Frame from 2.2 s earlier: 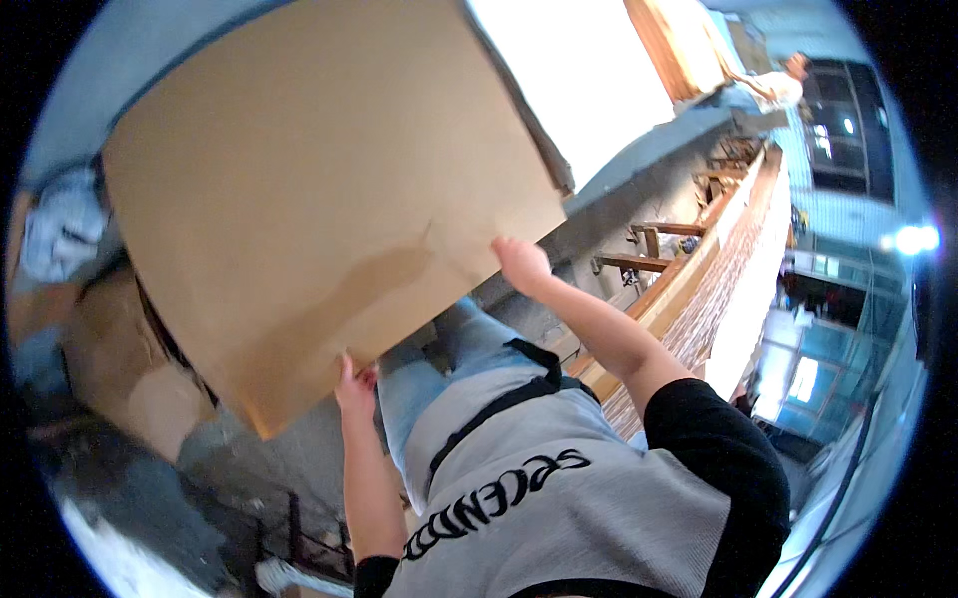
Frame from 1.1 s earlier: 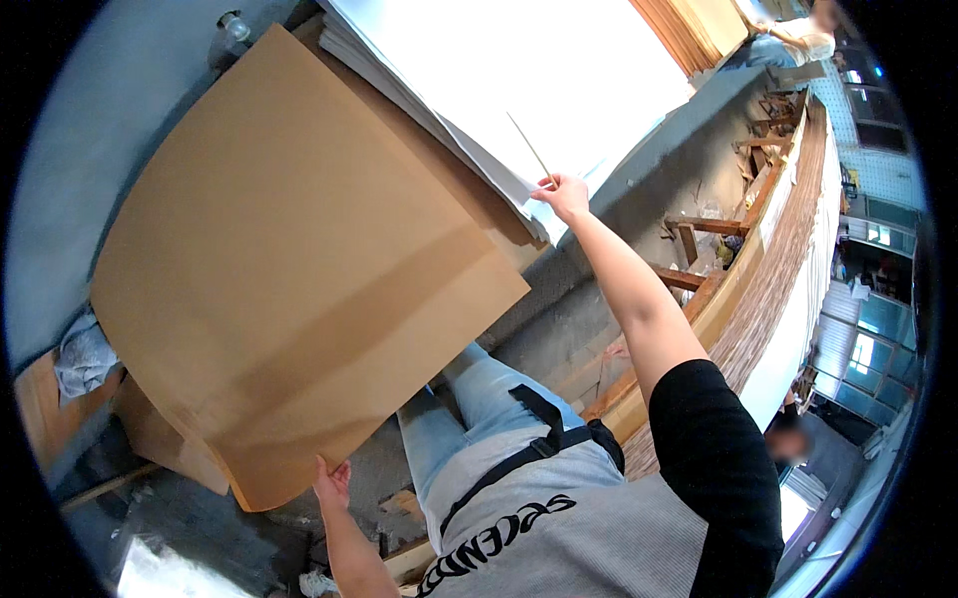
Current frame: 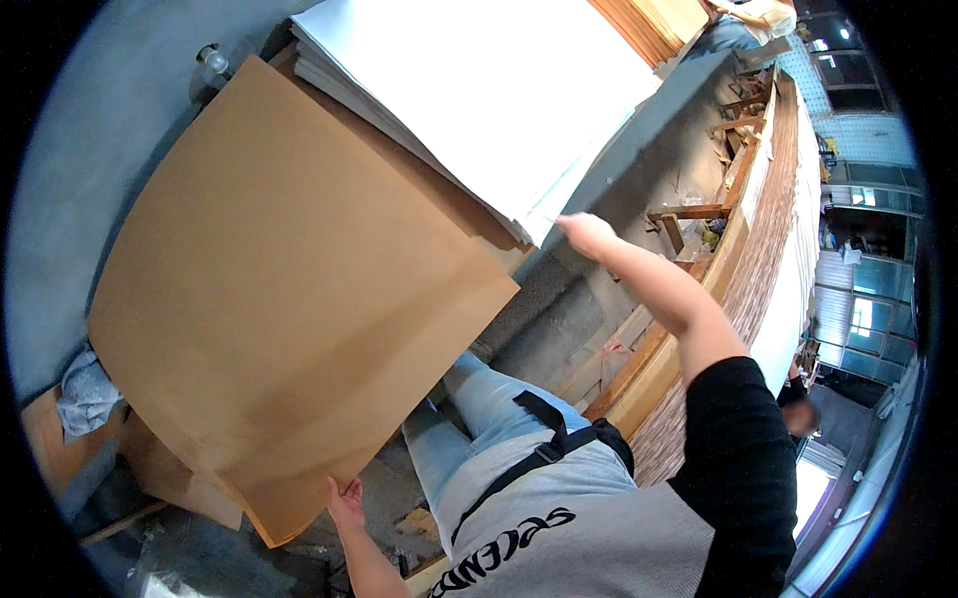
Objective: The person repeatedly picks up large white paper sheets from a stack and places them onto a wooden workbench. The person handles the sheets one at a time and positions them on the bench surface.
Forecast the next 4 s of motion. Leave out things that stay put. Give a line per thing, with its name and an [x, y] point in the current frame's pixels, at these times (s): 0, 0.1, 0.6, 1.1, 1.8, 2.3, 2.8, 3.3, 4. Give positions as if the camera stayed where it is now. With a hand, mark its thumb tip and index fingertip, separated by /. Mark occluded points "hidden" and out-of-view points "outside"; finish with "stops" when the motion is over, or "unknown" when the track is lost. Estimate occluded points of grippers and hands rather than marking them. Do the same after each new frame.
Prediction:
thin wooden stick: [551, 220] [583, 245] [493, 199] [534, 176] [309, 261] [275, 480] [371, 386] [488, 272] [538, 292]
bunch of brown paper sheets: [292, 299] [287, 300] [293, 298] [291, 298] [255, 320] [320, 485] [449, 340] [418, 383] [278, 479]
large white paper sheet: [479, 97] [479, 97] [484, 89] [478, 89] [379, 165] [197, 363] [237, 343] [265, 332] [297, 336]
left hand: [327, 479]/[336, 475] [330, 476]/[339, 472] [329, 480]/[338, 476] [333, 480]/[341, 475] [354, 456]/[363, 447] [351, 449]/[355, 442] [355, 455]/[367, 449] [345, 465]/[356, 460] [330, 482]/[338, 475]
right hand: [571, 232]/[561, 225] [610, 248]/[604, 245] [511, 220]/[515, 216] [526, 190]/[529, 187] [324, 317]/[333, 314] [295, 483]/[293, 473] [362, 404]/[367, 406] [461, 265]/[468, 266] [527, 254]/[524, 262]

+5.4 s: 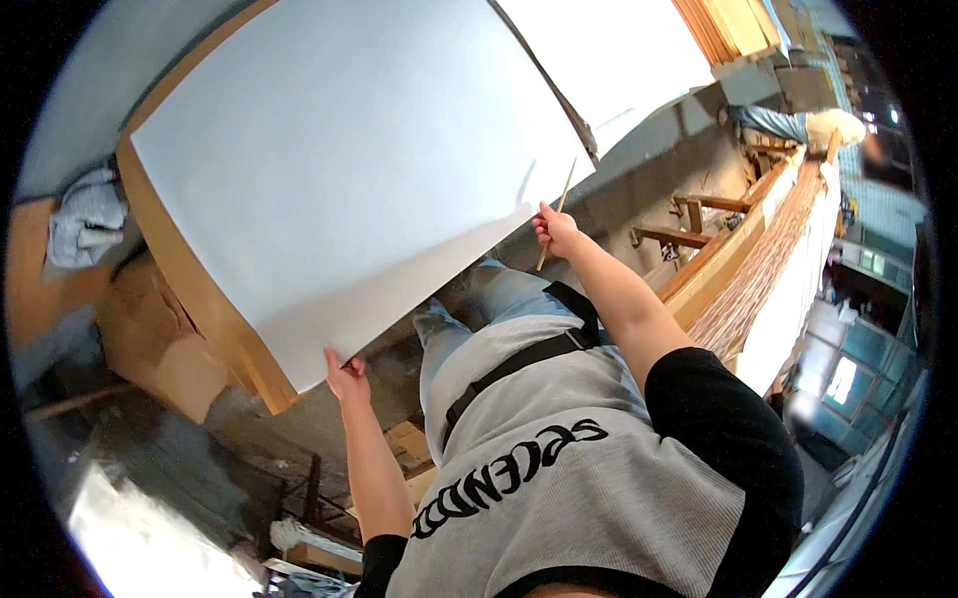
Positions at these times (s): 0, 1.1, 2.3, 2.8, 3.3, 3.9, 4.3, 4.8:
thin wooden stick: [557, 212] [539, 194] [847, 388] hidden hidden [699, 374] [691, 362] [690, 364]
bunch of brown paper sheets: [202, 292] outside [866, 216] [863, 338] [830, 453] [803, 313] [802, 301] [799, 293]
large white paper sheet: [359, 172] [407, 128] hidden hidden [898, 353] [761, 355] [758, 353] [759, 346]
left hand: [324, 349]/[339, 345] [225, 347]/[248, 348] unknown
right hand: [541, 202]/[539, 217] [525, 208]/[520, 229] [863, 414]/[867, 403] unknown

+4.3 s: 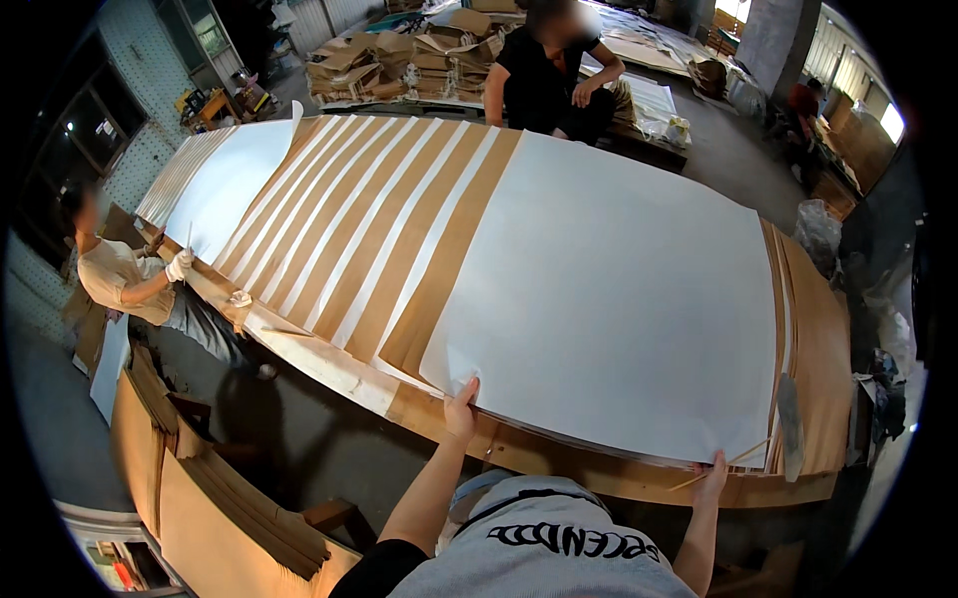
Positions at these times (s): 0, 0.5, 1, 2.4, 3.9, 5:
thin wooden stick: [718, 466] [721, 467] [725, 470] [722, 472] [739, 464] [739, 493]
bunch of brown paper sheets: [452, 251] [444, 271] [436, 278] [433, 278] [474, 257] [474, 257]
large white paper sheet: [614, 292] [611, 294] [602, 305] [596, 308] [610, 338] [634, 320]
left hand: [473, 380]/[469, 367] [453, 378]/[455, 380] [415, 374]/[419, 384] [412, 373]/[417, 384] [481, 411]/[485, 405] [471, 403]/[472, 398]
right hand: [724, 449]/[720, 444] [730, 448]/[725, 442] [733, 450]/[727, 445] [730, 452]/[724, 445] [717, 456]/[712, 449] [733, 491]/[725, 492]

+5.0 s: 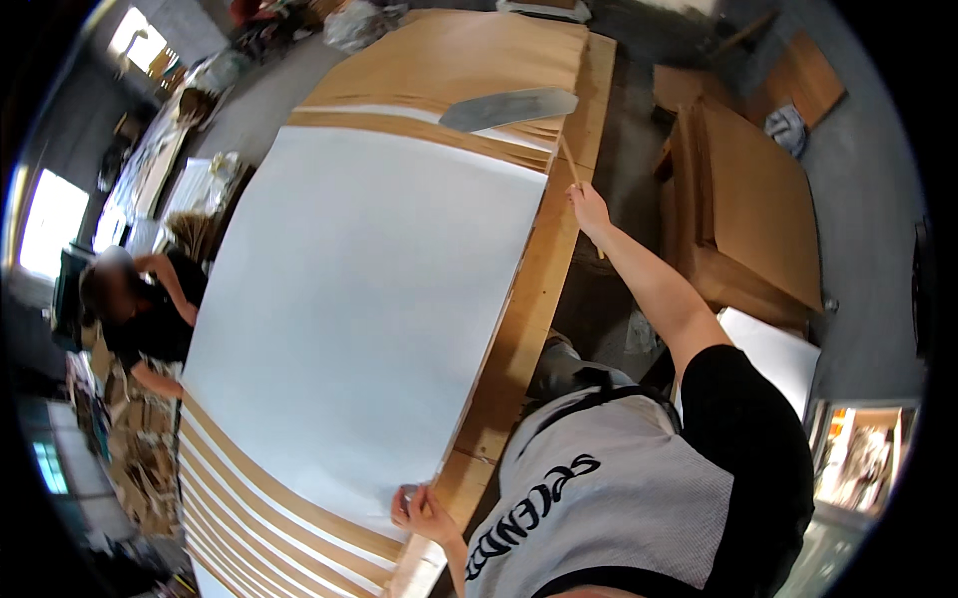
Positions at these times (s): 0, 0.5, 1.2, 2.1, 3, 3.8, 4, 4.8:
thin wooden stick: [576, 179] [633, 208] [684, 237] [720, 186] [753, 155] stops
bunch of brown paper sheets: [760, 202] [760, 202] [760, 202] [760, 202] [766, 187] [769, 180] [769, 178] [767, 185]
left hand: [428, 492]/[422, 492] [416, 491]/[412, 490] [610, 203]/[614, 202] [661, 86]/[662, 89] [677, 84]/[676, 87] [709, 104]/[707, 107] [722, 121]/[720, 125] [717, 131]/[710, 138]
right hand: [571, 189]/[571, 196] [621, 330]/[624, 327] [691, 247]/[687, 254] [723, 193]/[721, 198] [755, 158]/[749, 161] [753, 158]/[754, 160] stops

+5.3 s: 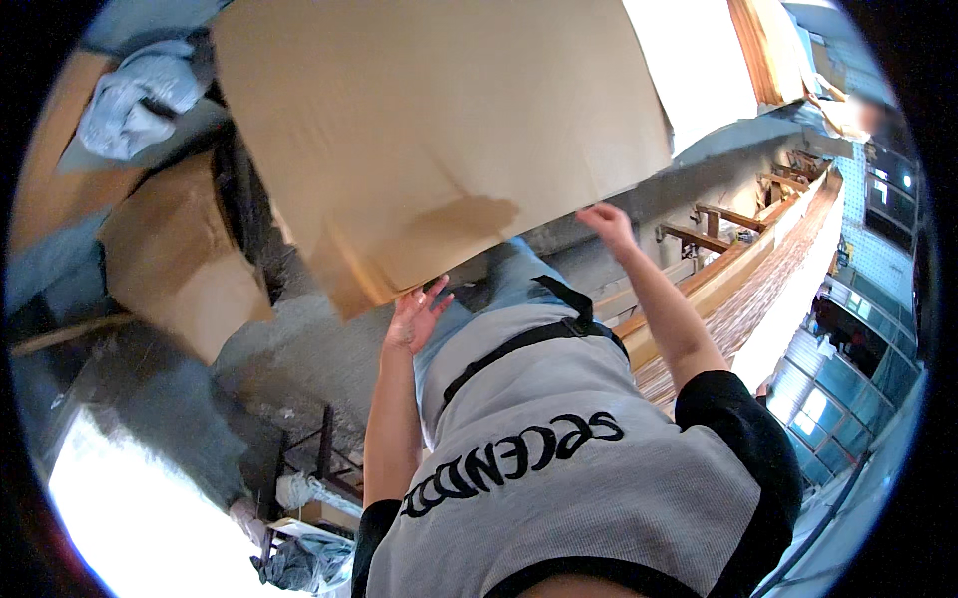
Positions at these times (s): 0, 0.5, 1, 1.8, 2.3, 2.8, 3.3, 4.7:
thin wooden stick: [518, 172] [615, 200] [598, 171] [591, 207] [489, 242] [461, 278] [454, 297] [680, 136]
bunch of brown paper sheets: [449, 127] [485, 121] [483, 147] [467, 137] [466, 133] [469, 140] [467, 152] [489, 95]
large white paper sheet: [692, 60] [692, 60] [692, 60] [692, 60] [692, 60] [692, 60] [692, 60] [670, 55]
left hand: [417, 291]/[424, 273] [431, 256]/[439, 258] [446, 267]/[453, 266] [466, 256]/[468, 258] [478, 248]/[478, 253] [477, 250]/[479, 254] [476, 281]/[475, 267] [433, 275]/[438, 279]
right hand: [584, 214]/[583, 216] [602, 196]/[594, 206] [624, 192]/[617, 181] [628, 216]/[616, 208] [518, 229]/[496, 232] [488, 266]/[474, 265] [475, 291]/[467, 286] [671, 152]/[670, 155]

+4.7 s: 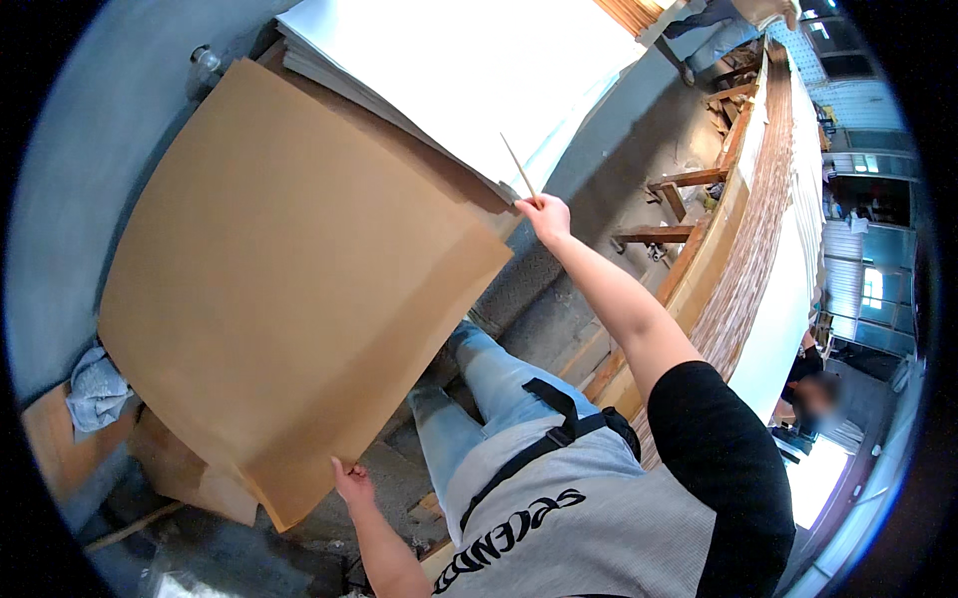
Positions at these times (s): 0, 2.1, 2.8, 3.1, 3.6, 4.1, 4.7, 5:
thin wooden stick: [524, 173] [468, 336] [503, 241] [516, 205] [562, 240] [561, 248] [513, 280] [494, 296]
bunch of brown paper sheets: [292, 284] [396, 382] [402, 368] [399, 381] [291, 460] [292, 457] [243, 465] [208, 452]
large white paper sheet: [464, 75] [279, 300] [290, 280] [290, 290] [314, 307] [313, 317] [325, 308] [321, 312]
left hand: [331, 458]/[341, 456] [352, 436]/[363, 434] [364, 461]/[375, 461] [317, 469]/[324, 471] [338, 471]/[346, 472] [332, 472]/[339, 473] [341, 450]/[349, 443] [334, 461]/[344, 454]
right hand: [519, 205]/[524, 206] [431, 308]/[431, 305] [476, 187]/[476, 190] [491, 177]/[495, 181] [536, 204]/[536, 208] [538, 211]/[537, 218] [498, 291]/[503, 304] [478, 298]/[480, 310]

